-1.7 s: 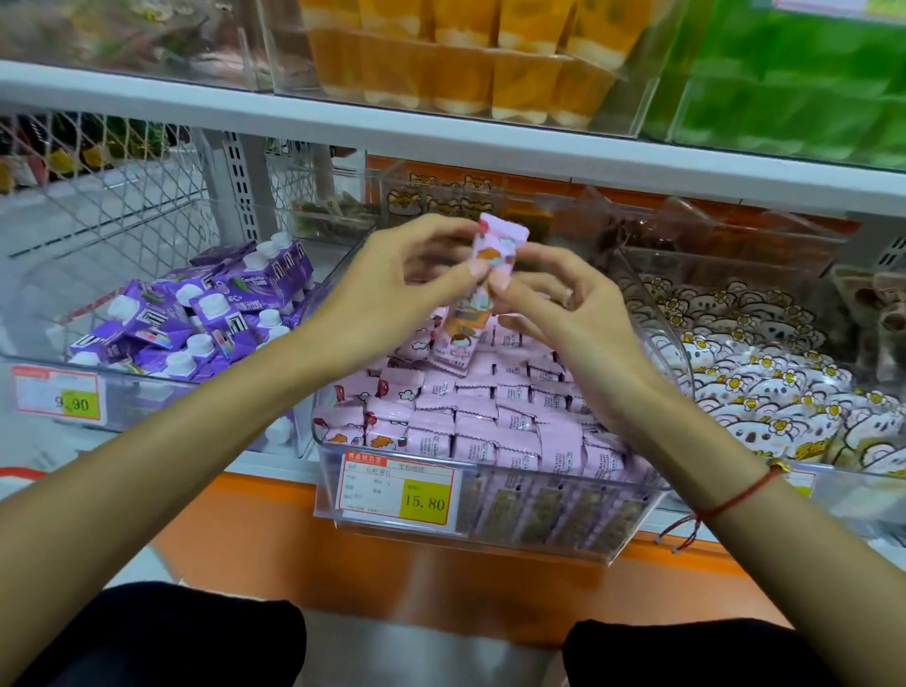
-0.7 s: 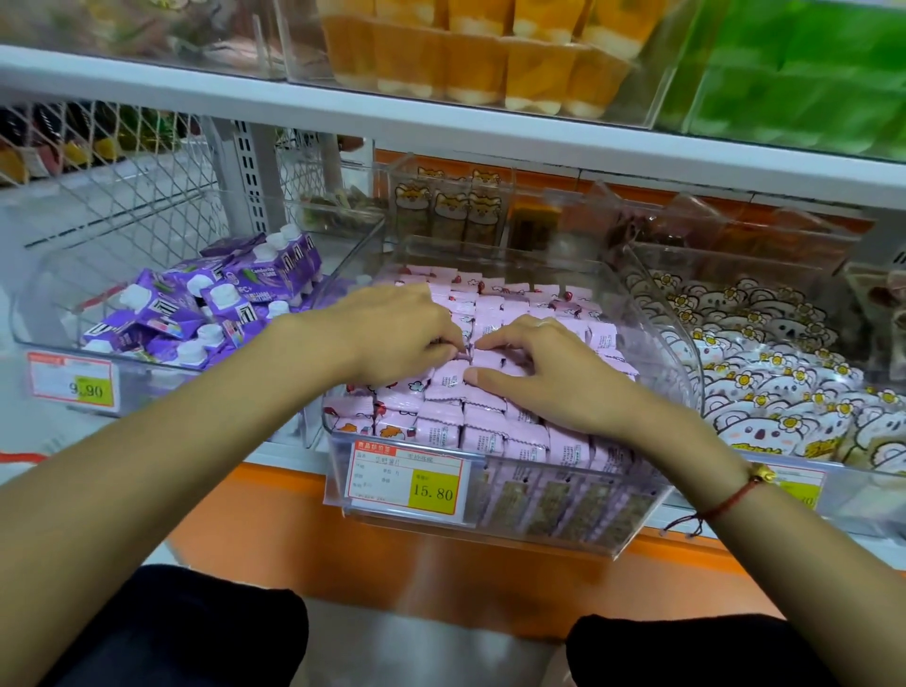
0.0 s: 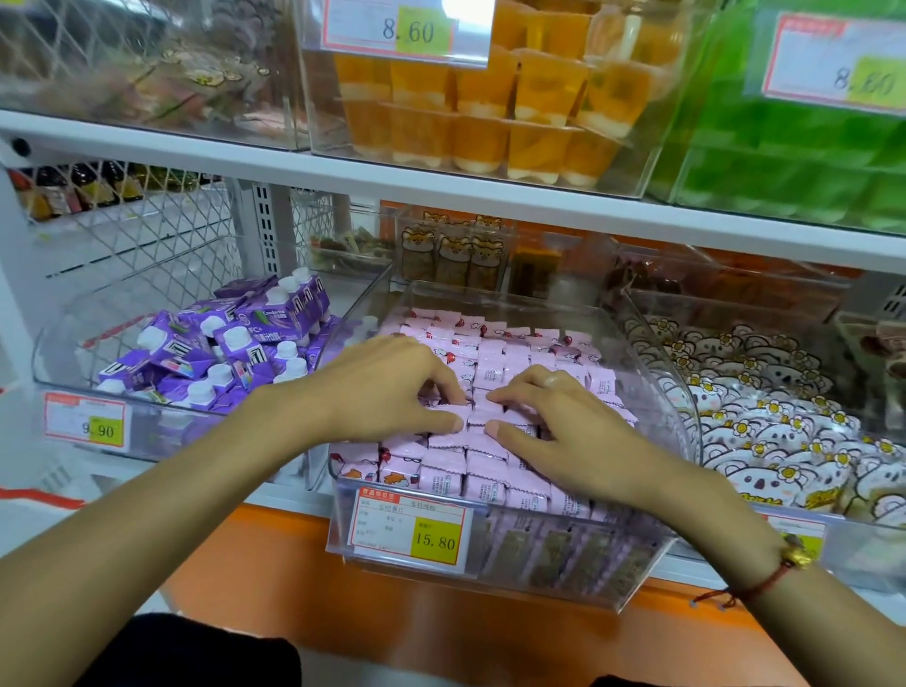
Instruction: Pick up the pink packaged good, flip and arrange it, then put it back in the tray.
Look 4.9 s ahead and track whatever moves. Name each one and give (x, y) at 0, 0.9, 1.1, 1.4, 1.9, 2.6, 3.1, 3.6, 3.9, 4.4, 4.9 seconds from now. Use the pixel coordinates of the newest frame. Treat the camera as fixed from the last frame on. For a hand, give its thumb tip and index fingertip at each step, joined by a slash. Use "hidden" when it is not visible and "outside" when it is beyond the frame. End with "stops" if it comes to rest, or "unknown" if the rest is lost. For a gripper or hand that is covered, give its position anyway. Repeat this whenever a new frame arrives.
pink snack packet: (450, 416) (440, 298) (471, 325) (510, 352) (512, 334) (471, 371) (452, 405) hidden hidden hidden hidden
pink snack packet: hidden hidden hidden hidden hidden hidden hidden hidden hidden (447, 431) (442, 370)
left hand: (468, 417)/(472, 396) (402, 228)/(410, 233) (425, 267)/(436, 264) (473, 366)/(504, 313) (505, 351)/(517, 335) (483, 342)/(483, 315) (463, 413)/(471, 384) (451, 394)/(468, 400) (471, 432)/(480, 403) (466, 423)/(463, 411) (447, 293)/(447, 300)
right hand: (483, 418)/(481, 384) (502, 347)/(501, 308) (496, 347)/(495, 320) (525, 323)/(511, 343) (524, 316)/(515, 301) (468, 427)/(472, 418) (473, 421)/(472, 386) (484, 426)/(473, 391) (480, 436)/(465, 399) (468, 438)/(470, 412) (468, 440)/(470, 412)

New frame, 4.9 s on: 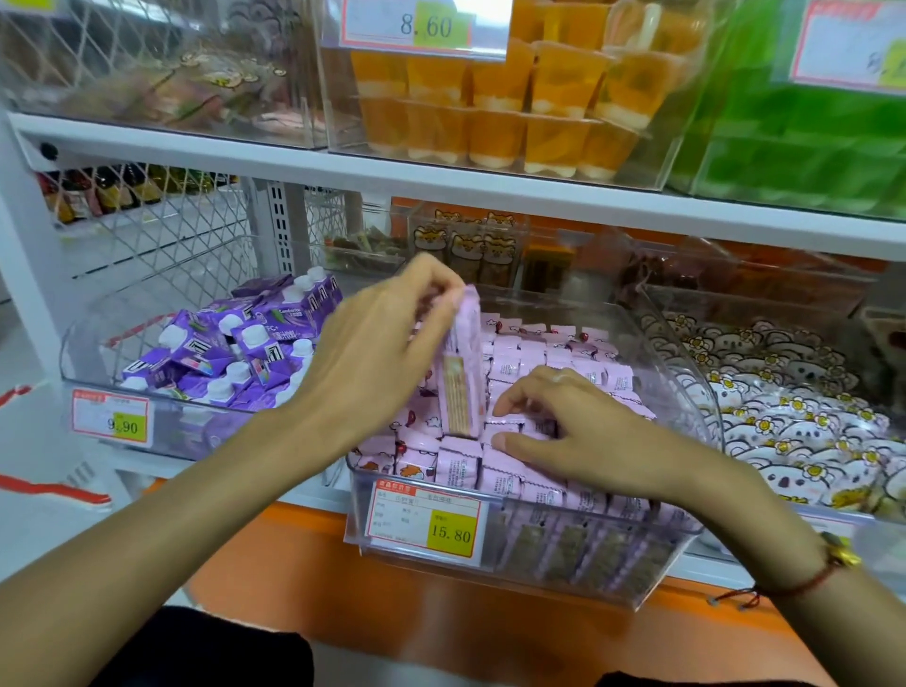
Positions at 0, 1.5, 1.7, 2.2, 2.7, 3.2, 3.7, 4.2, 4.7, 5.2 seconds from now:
pink snack packet: (460, 365) (492, 358) (471, 358) (474, 370) hidden hidden hidden hidden hidden hidden
pink snack packet: hidden hidden hidden hidden hidden (459, 451) (458, 387) (498, 343) (517, 364) (525, 368)
left hand: (464, 289)/(464, 296) (514, 337)/(527, 285) (478, 319)/(482, 290) (488, 343)/(474, 329) (472, 416)/(470, 410) (484, 476)/(488, 437) (472, 325)/(490, 313) (499, 345)/(497, 261) (511, 382)/(526, 353) (438, 461)/(444, 430)
right hand: (485, 436)/(486, 408) (504, 349)/(512, 318) (484, 429)/(487, 368) (491, 443)/(477, 412) (492, 444)/(480, 400) (505, 458)/(489, 408) (501, 458)/(489, 413) (538, 335)/(520, 345) (533, 344)/(530, 317) (547, 342)/(555, 338)

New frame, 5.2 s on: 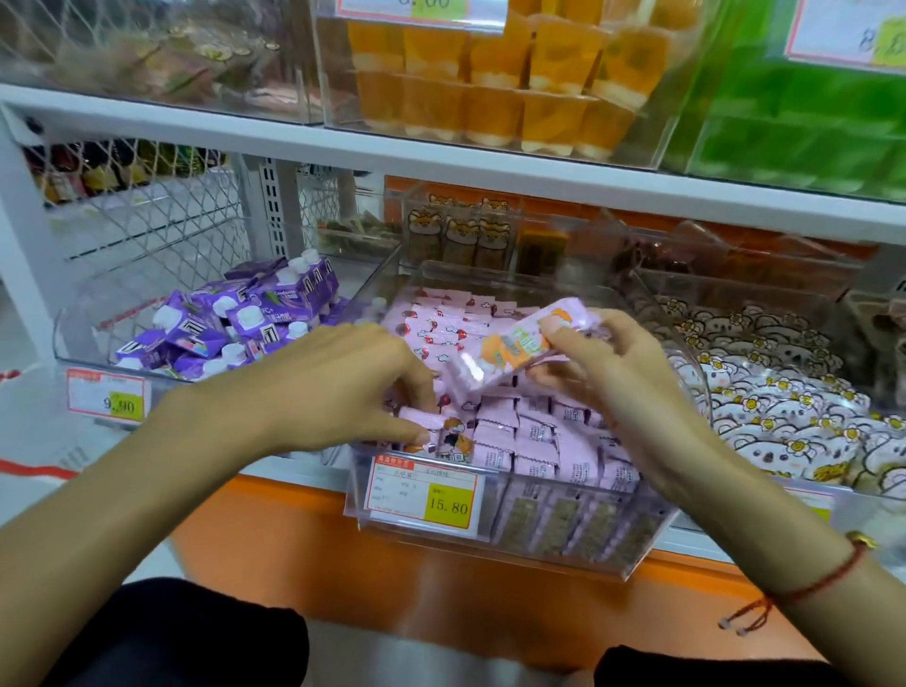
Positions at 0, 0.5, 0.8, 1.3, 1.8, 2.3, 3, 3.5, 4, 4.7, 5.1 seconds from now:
pink snack packet: (521, 347) (454, 396) hidden hidden hidden hidden hidden hidden hidden hidden hidden
pink snack packet: hidden hidden hidden hidden (495, 451) (492, 441) (493, 411) (528, 332) (570, 336) (540, 340) (559, 338)
left hand: (436, 437)/(441, 407) (420, 420)/(445, 371) (470, 422)/(479, 393) (472, 439)/(480, 430) (496, 412)/(495, 398) (513, 456)/(504, 427) (507, 348)/(506, 365) (478, 286)/(480, 265) (494, 386)/(505, 350) (530, 367)/(529, 355) (467, 437)/(470, 389)
right hand: (543, 320)/(550, 318) (431, 429)/(442, 380) (453, 439)/(440, 410) (494, 456)/(482, 414) (525, 451)/(516, 428) (514, 459)/(505, 422) (511, 462)/(500, 416) (526, 366)/(525, 340) (583, 336)/(541, 337) (560, 315)/(530, 329) (591, 314)/(608, 283)

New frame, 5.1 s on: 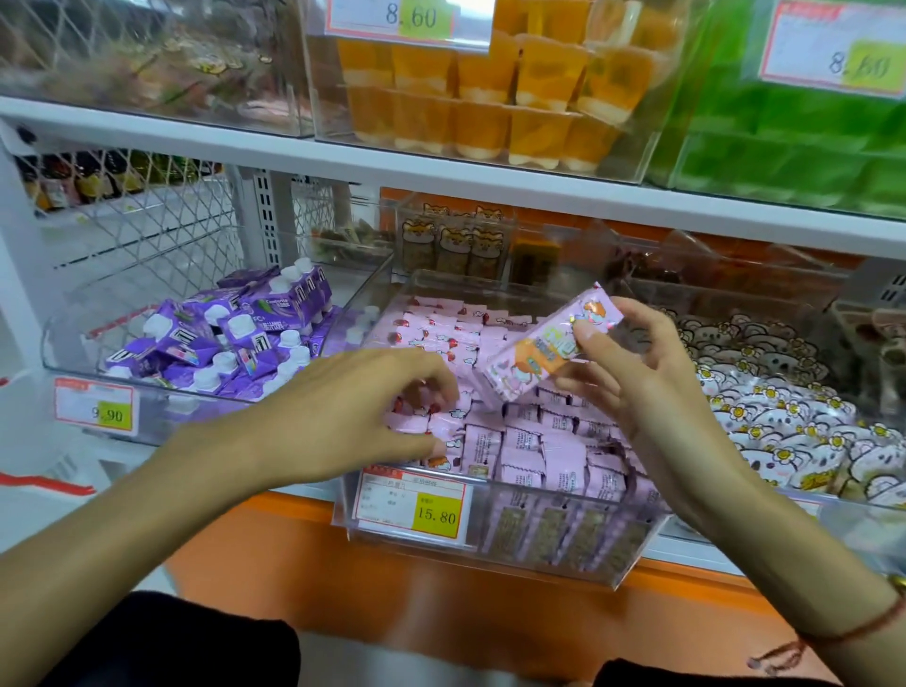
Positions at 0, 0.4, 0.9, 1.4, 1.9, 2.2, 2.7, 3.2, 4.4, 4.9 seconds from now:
pink snack packet: (546, 347) (506, 404) (476, 463) (482, 458) stops
pink snack packet: hidden hidden hidden hidden (483, 415) (547, 335) (495, 332) (472, 318) hidden hidden
left hand: (455, 446)/(458, 398) (451, 439)/(454, 411) (469, 431)/(463, 413) (483, 440)/(471, 421) (494, 438)/(458, 420) (506, 425)/(488, 349) (466, 311)/(484, 331) (454, 297)/(435, 256) (484, 405)/(494, 401) (492, 411)/(483, 422)
right hand: (577, 324)/(595, 294) (514, 385)/(529, 341) (479, 455)/(471, 456) (476, 437)/(478, 417) (480, 381)/(485, 380) (617, 285)/(601, 300) (552, 305)/(537, 294) (517, 350)/(534, 328) (523, 390)/(511, 396) (478, 400)/(484, 404)

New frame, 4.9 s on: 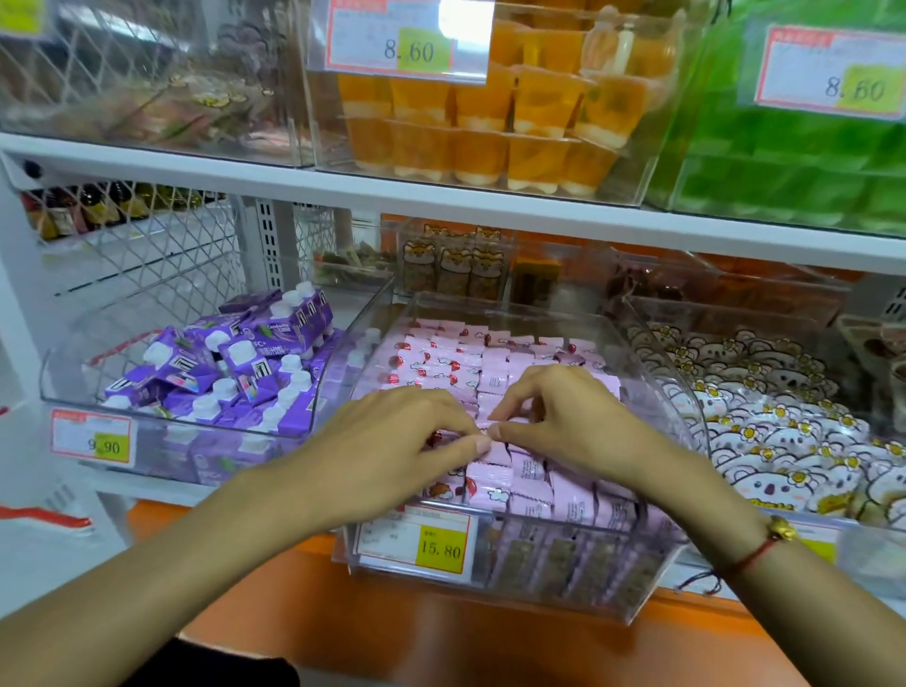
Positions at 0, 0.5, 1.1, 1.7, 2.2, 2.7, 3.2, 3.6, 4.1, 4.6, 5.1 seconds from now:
pink snack packet: (490, 431) (559, 332) (509, 355) (580, 337) (519, 383) (488, 432) hidden hidden hidden hidden hidden
pink snack packet: hidden hidden hidden hidden hidden hidden hidden (489, 418) (495, 396) (549, 347) (500, 360)
left hand: (496, 438)/(487, 449) (488, 434)/(493, 433) (485, 360)/(489, 340) (489, 417)/(487, 385) (480, 445)/(488, 435) (478, 426)/(482, 414) (477, 424)/(491, 424) (484, 415)/(483, 415) (490, 425)/(479, 425) (494, 379)/(488, 336) (471, 335)/(478, 361)
right hand: (482, 426)/(488, 429) (631, 284)/(613, 299) (573, 330)/(547, 348) (567, 327)/(596, 304) (512, 373)/(531, 337) (496, 420)/(474, 413) (477, 410)/(485, 401) (477, 412)/(488, 412) (496, 371)/(498, 373) (622, 308)/(607, 307) (523, 342)/(522, 283)

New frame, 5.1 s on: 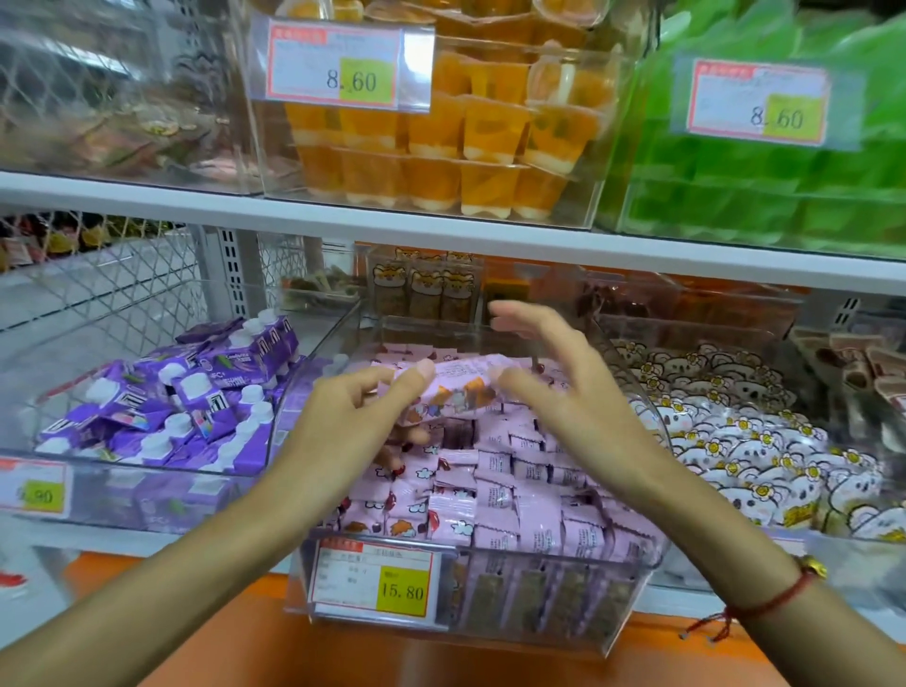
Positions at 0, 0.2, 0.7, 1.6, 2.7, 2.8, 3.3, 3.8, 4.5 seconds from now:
pink snack packet: (460, 385) (459, 383) (489, 388) (458, 437) hidden hidden hidden hidden hidden
pink snack packet: hidden hidden hidden hidden hidden hidden (458, 408) (421, 352) (458, 381)
left hand: (429, 360)/(438, 387) (434, 355)/(451, 372) (448, 434)/(435, 432) (452, 443)/(460, 392) (470, 411)/(469, 407) (468, 407)/(467, 407) (454, 381)/(455, 395) (365, 308)/(375, 303) (460, 385)/(466, 360)
right hand: (481, 367)/(478, 306) (453, 403)/(443, 348) (492, 373)/(527, 344) (453, 426)/(445, 408) (469, 434)/(447, 413) (467, 444)/(442, 426) (460, 436)/(444, 434) (464, 432)/(457, 450) (492, 330)/(465, 389)

